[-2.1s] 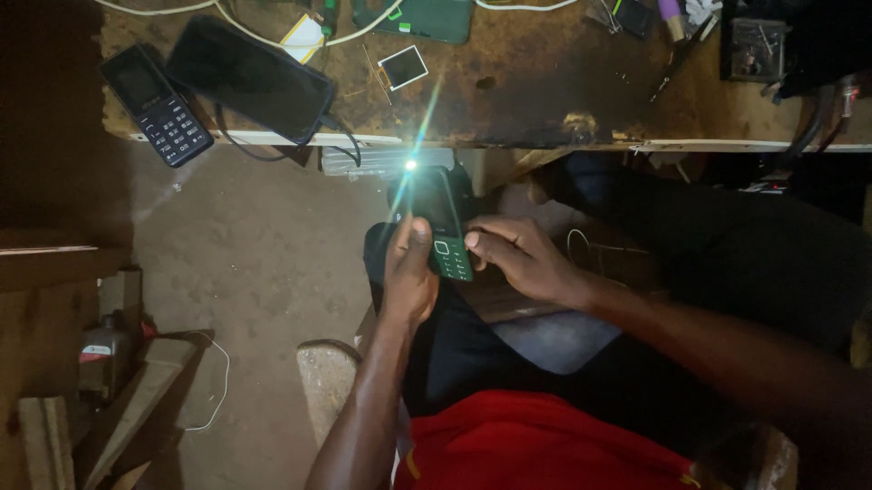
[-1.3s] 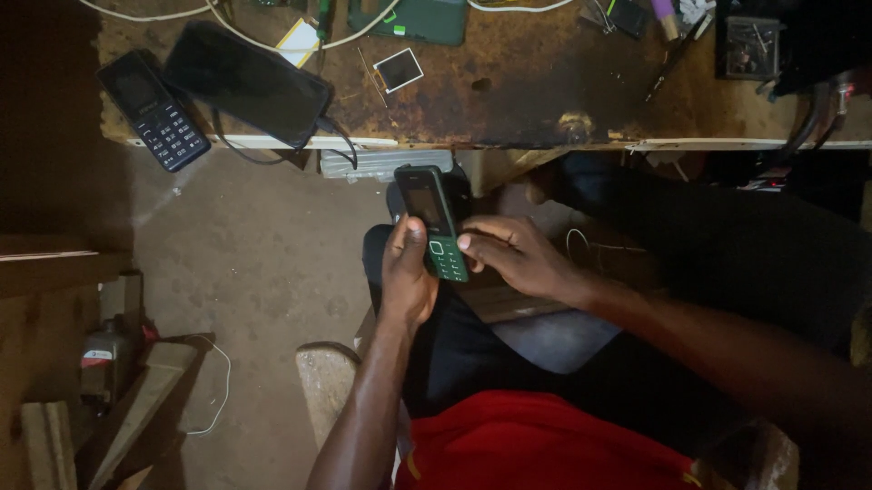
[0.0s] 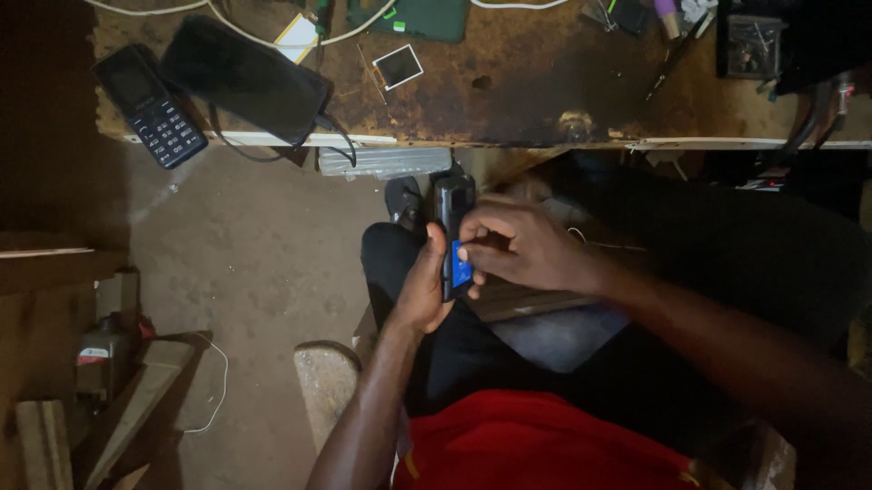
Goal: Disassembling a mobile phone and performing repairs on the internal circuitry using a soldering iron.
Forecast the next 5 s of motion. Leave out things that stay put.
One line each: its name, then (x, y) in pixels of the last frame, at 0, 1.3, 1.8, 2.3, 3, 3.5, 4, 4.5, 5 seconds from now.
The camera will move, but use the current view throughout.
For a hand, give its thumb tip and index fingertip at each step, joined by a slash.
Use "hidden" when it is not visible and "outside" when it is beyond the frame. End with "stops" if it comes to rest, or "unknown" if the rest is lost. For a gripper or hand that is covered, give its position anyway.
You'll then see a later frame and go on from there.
keypad phone body: (452, 237) (446, 234) (454, 234) (451, 232) (443, 230) (434, 216) (442, 219) stops
blue phone battery: (462, 264) (544, 88) stops
black battery with green stripe: (627, 14) hidden (482, 257) (459, 263) (457, 250) hidden hidden hidden hidden
left hand: (432, 227)/(484, 230) (406, 225)/(473, 192) (416, 228)/(481, 221) (412, 214)/(479, 201) (411, 211)/(463, 221) (426, 215)/(430, 194) (442, 221)/(442, 199) (442, 221)/(446, 202) (443, 224)/(448, 204)
right hand: (466, 249)/(463, 237) (650, 37)/(650, 25) (491, 259)/(462, 219) (455, 275)/(448, 242) (453, 288)/(455, 251) (457, 241)/(456, 218) (471, 237)/(464, 225) (472, 228)/(470, 225) (475, 235)/(472, 230)

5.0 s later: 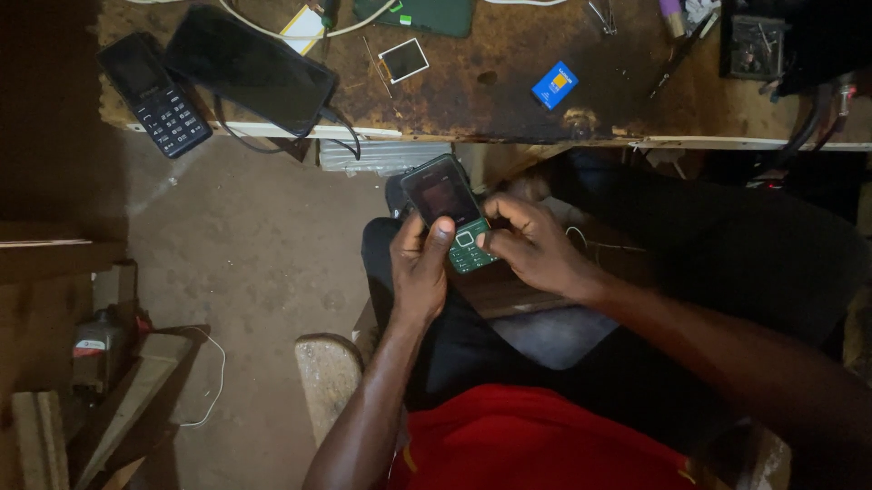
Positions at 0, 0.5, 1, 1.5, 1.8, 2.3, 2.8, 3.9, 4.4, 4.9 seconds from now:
keypad phone body: (451, 214) (452, 214) (452, 213) (452, 215) (453, 214) (453, 216) (453, 215) (450, 215) (436, 237) (433, 222)
green phone front cover: (451, 214) (452, 214) (452, 213) (452, 215) (453, 214) (453, 216) (453, 215) (450, 215) (436, 237) hidden
left hand: (451, 217)/(455, 198) (452, 217)/(456, 200) (451, 217)/(457, 201) (452, 221)/(456, 202) (452, 219)/(454, 197) (453, 220)/(457, 199) (455, 219)/(457, 197) (452, 216)/(457, 197) (410, 221)/(433, 223) (404, 216)/(464, 199)
right hand: (482, 230)/(479, 225) (483, 229)/(481, 229) (481, 227)/(483, 225) (484, 228)/(483, 230) (483, 232)/(483, 232) (485, 228)/(482, 229) (484, 227)/(483, 231) (478, 237)/(477, 224) (453, 262)/(462, 244) (462, 256)/(460, 222)

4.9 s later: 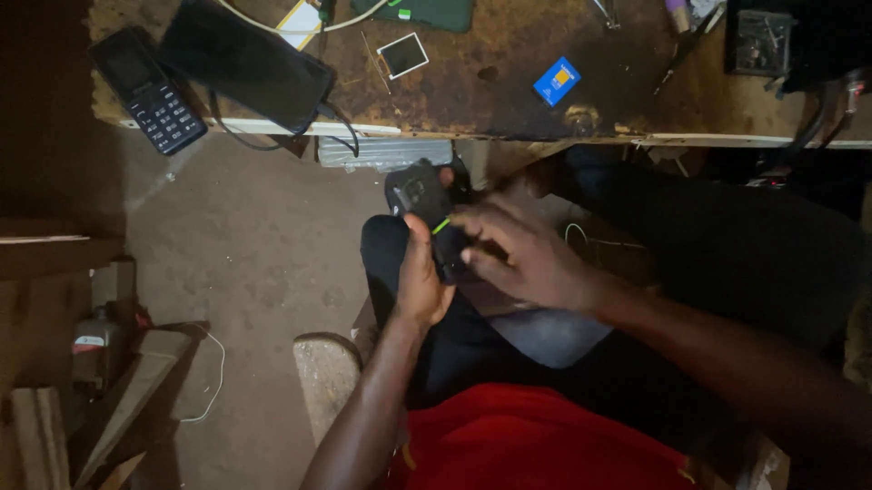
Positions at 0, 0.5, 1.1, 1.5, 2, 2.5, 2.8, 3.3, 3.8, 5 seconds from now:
keypad phone body: (432, 220) (449, 229) (455, 232) (448, 229) (455, 232) (451, 231) (449, 231) (470, 233) (482, 242) (479, 241)
black battery with green stripe: (448, 242) (476, 255) (469, 268) (453, 254) (463, 259) (457, 256) (462, 251) hidden hidden hidden
left hand: (403, 215)/(464, 197) (411, 209)/(478, 203) (412, 214)/(487, 192) (408, 215)/(480, 194) (412, 208)/(474, 227) (416, 213)/(481, 195) (419, 216)/(472, 194) (456, 223)/(489, 205) (501, 266)/(470, 215) (495, 259)/(473, 215)
right hand: (462, 255)/(459, 221) (484, 258)/(484, 236) (469, 265)/(466, 240) (463, 273)/(454, 250) (469, 268)/(458, 233) (465, 268)/(455, 245) (466, 265)/(457, 236) (464, 265)/(490, 237) (497, 247)/(495, 227) (491, 241)/(487, 219)

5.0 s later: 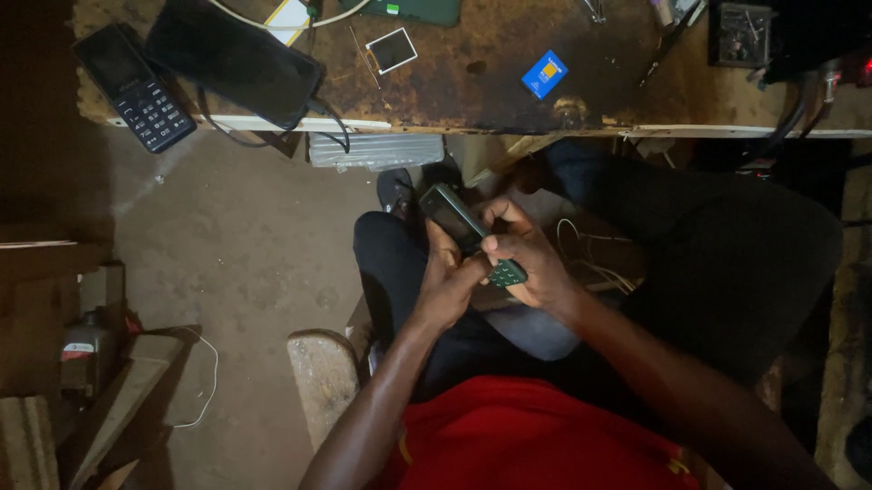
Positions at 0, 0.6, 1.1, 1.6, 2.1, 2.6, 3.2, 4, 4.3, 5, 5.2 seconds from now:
keypad phone body: (471, 235) (472, 236) (473, 237) (473, 236) (474, 238) (474, 237) (475, 238) (474, 238) (462, 252) (448, 239) (437, 226)
green phone front cover: (470, 237) (471, 238) (471, 238) (472, 238) (473, 239) (472, 239) (474, 239) (473, 239) (466, 239) (448, 239) (437, 226)
left hand: (488, 253)/(465, 210) (490, 256)/(468, 213) (490, 256)/(470, 218) (490, 257)/(467, 208) (490, 259)/(469, 211) (490, 259)/(471, 215) (494, 258)/(471, 209) (482, 257)/(461, 208) (455, 231)/(466, 219) (446, 226)/(446, 203) (391, 207)/(445, 187)
right hand: (483, 235)/(479, 214) (484, 238)/(482, 220) (484, 240)/(481, 220) (484, 240)/(481, 220) (484, 241)/(483, 220) (487, 242)/(486, 222) (488, 243)/(486, 224) (487, 245)/(487, 220) (474, 259)/(472, 235) (643, 24)/(658, 11) (621, 63)/(606, 58)

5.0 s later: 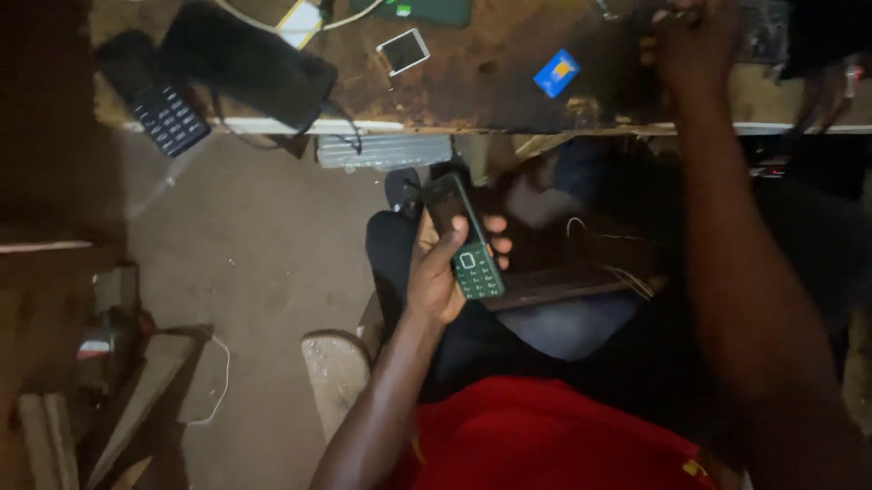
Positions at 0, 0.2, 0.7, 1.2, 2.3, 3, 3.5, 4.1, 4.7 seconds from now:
keypad phone body: (463, 237) (452, 224) (427, 231) (427, 232) (434, 210) (432, 222) (430, 223) (442, 229) (460, 233)
green phone front cover: (463, 237) (452, 224) (424, 233) (425, 233) (431, 213) (429, 224) (429, 225) (440, 231) (457, 235)
left hand: (462, 224)/(461, 201) (406, 205)/(461, 184) (395, 211)/(425, 194) (399, 209)/(432, 195) (416, 197)/(424, 202) (414, 204)/(426, 194) (412, 206)/(417, 198) (421, 211)/(429, 195) (446, 217)/(455, 198)
right hand: (661, 17)/(677, 4) (640, 57)/(624, 52) (467, 276)/(444, 246) (464, 275)/(445, 245) (460, 276)/(451, 241) (461, 277)/(452, 251) (464, 279)/(452, 253) (470, 271)/(465, 250) (483, 260)/(470, 220)

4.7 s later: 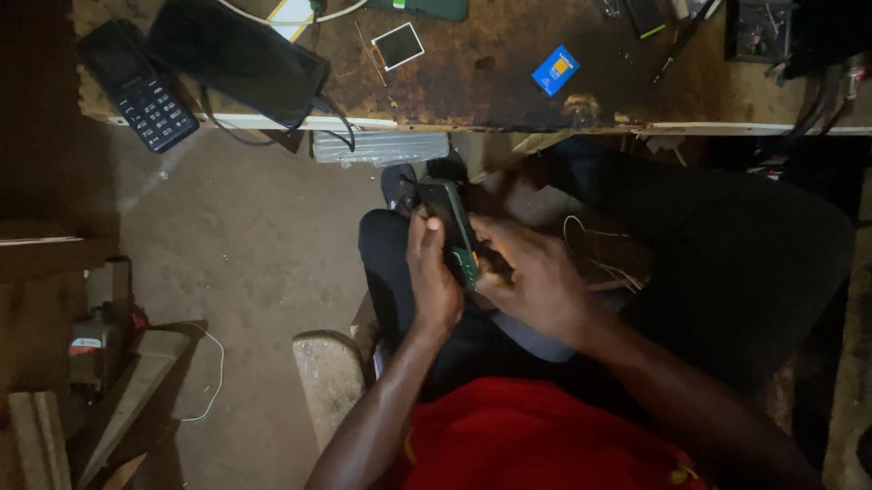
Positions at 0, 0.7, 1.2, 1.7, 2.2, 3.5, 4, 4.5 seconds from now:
keypad phone body: (452, 234) (471, 240) (487, 233) (499, 247) (520, 266) (479, 232) (493, 217) (578, 117)
green phone front cover: (450, 235) (469, 240) (486, 233) (498, 247) (519, 266) (456, 227) (446, 234) (506, 170)
left hand: (438, 217)/(448, 197) (458, 225)/(469, 200) (514, 249)/(491, 216) (526, 267)/(497, 215) (534, 292)/(517, 233) (473, 226)/(468, 195) (428, 211)/(458, 206) (472, 143)/(530, 132)
right hand: (475, 261)/(462, 221) (491, 254)/(481, 183) (519, 226)/(505, 198) (541, 253)/(528, 234) (553, 280)/(521, 218) (501, 212)/(483, 199) (521, 184)/(504, 181) (572, 96)/(577, 59)

